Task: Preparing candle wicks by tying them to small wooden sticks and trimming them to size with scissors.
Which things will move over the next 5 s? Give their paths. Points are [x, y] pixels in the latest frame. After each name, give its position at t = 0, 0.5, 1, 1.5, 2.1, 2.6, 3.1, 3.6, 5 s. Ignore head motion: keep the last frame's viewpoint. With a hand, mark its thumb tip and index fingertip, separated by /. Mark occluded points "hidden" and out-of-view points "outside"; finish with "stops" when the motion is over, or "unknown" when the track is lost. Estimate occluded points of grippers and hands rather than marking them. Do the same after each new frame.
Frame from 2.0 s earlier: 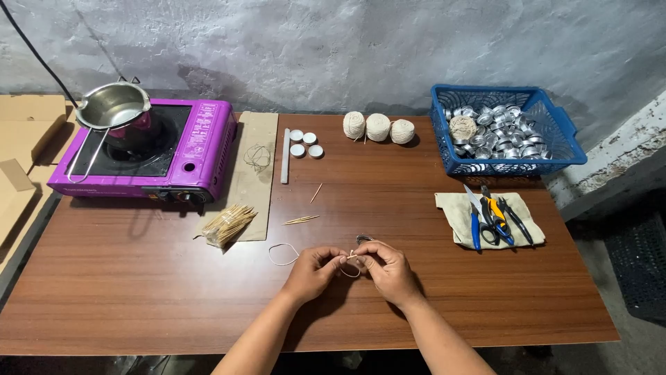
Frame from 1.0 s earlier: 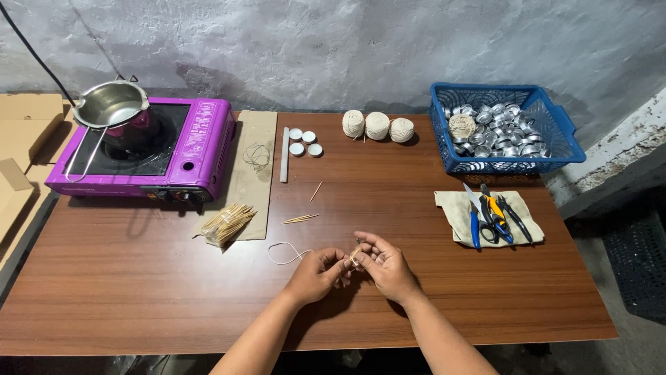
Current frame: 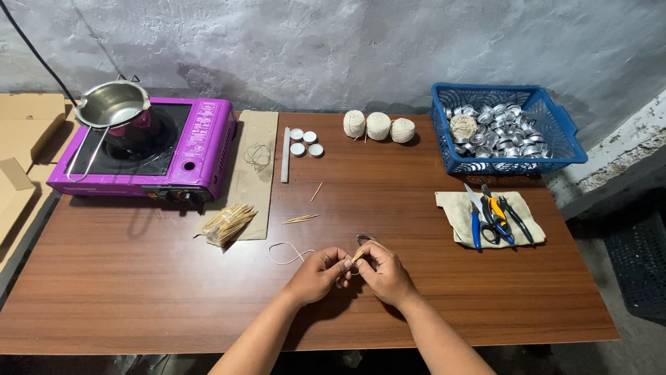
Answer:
pair of small wooden sticks: [355, 257] [353, 258] [352, 263] [355, 261] [353, 255] [352, 252] [353, 252] [346, 247] [354, 262]
left hand: [351, 262]/[353, 267] [352, 262]/[354, 264] [350, 267]/[351, 262] [352, 266]/[356, 261] [350, 266]/[354, 267] [346, 263]/[346, 262] [348, 264]/[348, 263] [342, 255]/[346, 253] [348, 265]/[350, 266]
right hand: [358, 262]/[355, 262] [357, 254]/[353, 252] [353, 258]/[349, 258] [357, 252]/[353, 254] [354, 256]/[349, 257] [351, 260]/[352, 256] [354, 259]/[352, 261] [387, 245]/[382, 238] [361, 257]/[357, 258]

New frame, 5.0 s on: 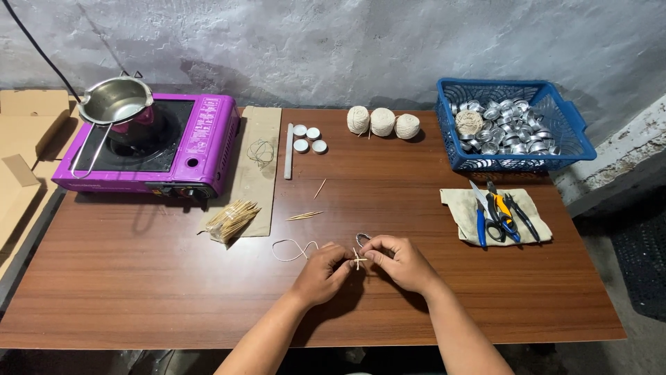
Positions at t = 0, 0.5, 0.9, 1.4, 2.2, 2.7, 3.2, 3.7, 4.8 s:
right hand: [365, 255]/[361, 256] [365, 249]/[361, 243] [367, 249]/[361, 245] [353, 268]/[357, 246] [361, 266]/[354, 249] stops

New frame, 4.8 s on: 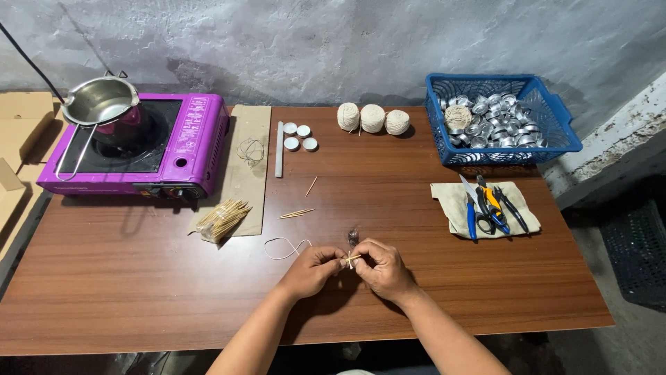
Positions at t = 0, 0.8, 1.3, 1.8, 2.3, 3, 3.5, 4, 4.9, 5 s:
pair of small wooden sticks: [351, 257] [352, 256] [350, 254] [351, 256] [351, 255] [347, 252] [347, 251] [345, 251] [340, 246] [341, 247]
black-handled scissors: [480, 207] [480, 207] [480, 207] [480, 207] [484, 208] [484, 206] [496, 216] [502, 234] [434, 262] [432, 261]
left hand: [347, 264]/[351, 268] [347, 258]/[345, 266] [345, 255]/[346, 266] [345, 256]/[345, 267] [344, 257]/[346, 266] [341, 255]/[342, 264] [336, 255]/[337, 265] [336, 254]/[337, 265] stops
right hand: [353, 258]/[351, 260] [355, 257]/[354, 259] [353, 256]/[350, 254] [363, 261]/[360, 243] [487, 226]/[501, 206] [495, 225]/[504, 209] [524, 206]/[518, 201] [523, 233]/[525, 221] [449, 278]/[455, 267] [448, 279]/[454, 266]

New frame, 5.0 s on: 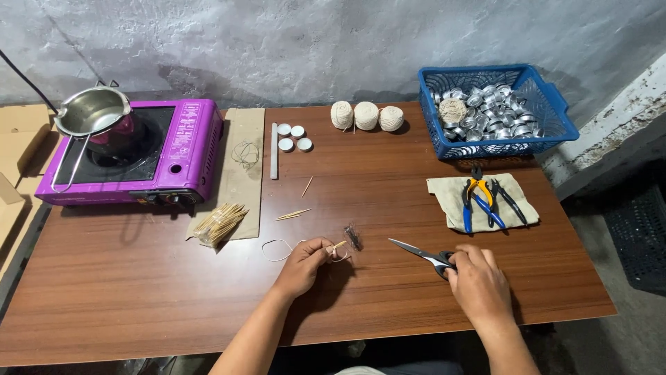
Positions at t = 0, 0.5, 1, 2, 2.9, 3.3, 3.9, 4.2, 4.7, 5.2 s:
black-handled scissors: [429, 256] [420, 258] [401, 282] [362, 289] [358, 283] [378, 277] [429, 256] [420, 256] stops
left hand: [329, 249]/[335, 259] [331, 249]/[336, 258] [328, 250]/[336, 257] [330, 249]/[336, 257] [330, 249]/[337, 257] [328, 249]/[334, 257] [332, 251]/[334, 263] [335, 252]/[336, 262] [339, 255]/[340, 266] [341, 257]/[341, 268]
right hand: [446, 274]/[452, 260] [437, 273]/[442, 262] [401, 304]/[384, 289] [371, 307]/[358, 309] [359, 297]/[353, 303] [374, 302]/[372, 292] [434, 277]/[440, 269] [414, 264]/[408, 251] [348, 262]/[342, 250] [349, 261]/[346, 255]

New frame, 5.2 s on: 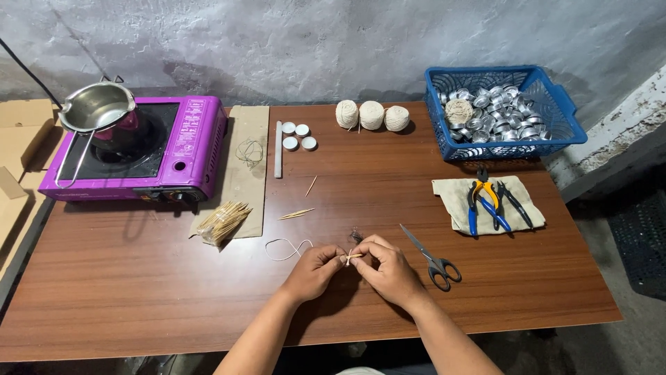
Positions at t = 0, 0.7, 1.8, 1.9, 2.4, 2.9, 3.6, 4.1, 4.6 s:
pair of small wooden sticks: [351, 256] [350, 255] [358, 259] [358, 259] [357, 257] [357, 256] [342, 244] [338, 241] [336, 239]
small coil of metal wire: [357, 236] [357, 236] [357, 236] [357, 236] [357, 236] [357, 240] [362, 253] [361, 268] [384, 261]
left hand: [346, 257]/[346, 268] [345, 256]/[346, 263] [351, 264]/[352, 260] [351, 265]/[352, 260] [348, 262]/[350, 260] [349, 260]/[353, 256] [337, 248]/[342, 243] stops
right hand: [354, 261]/[351, 255] [356, 257]/[352, 256] [358, 261]/[360, 266] [359, 261]/[361, 267] [357, 261]/[359, 263] [359, 262]/[358, 261] [380, 250]/[373, 242] [364, 266]/[360, 260] [450, 222]/[455, 211]

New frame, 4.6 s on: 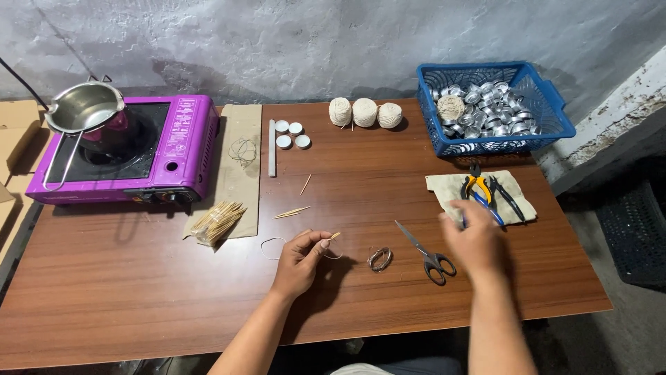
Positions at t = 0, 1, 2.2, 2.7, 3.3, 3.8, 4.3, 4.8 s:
black-handled scissors: [427, 255] [427, 255] [427, 255] [427, 255] [425, 260] [380, 300] [354, 291] [350, 283]
yellow and black needle-nose pliers: [476, 182] [492, 175] [404, 237] [425, 220] stops
right hand: [445, 218]/[449, 207] [490, 187]/[498, 194] [428, 256]/[417, 261] [427, 244]/[434, 239] [438, 280]/[430, 255] [379, 325]/[370, 308] [364, 310]/[345, 306] [358, 298]/[342, 298]

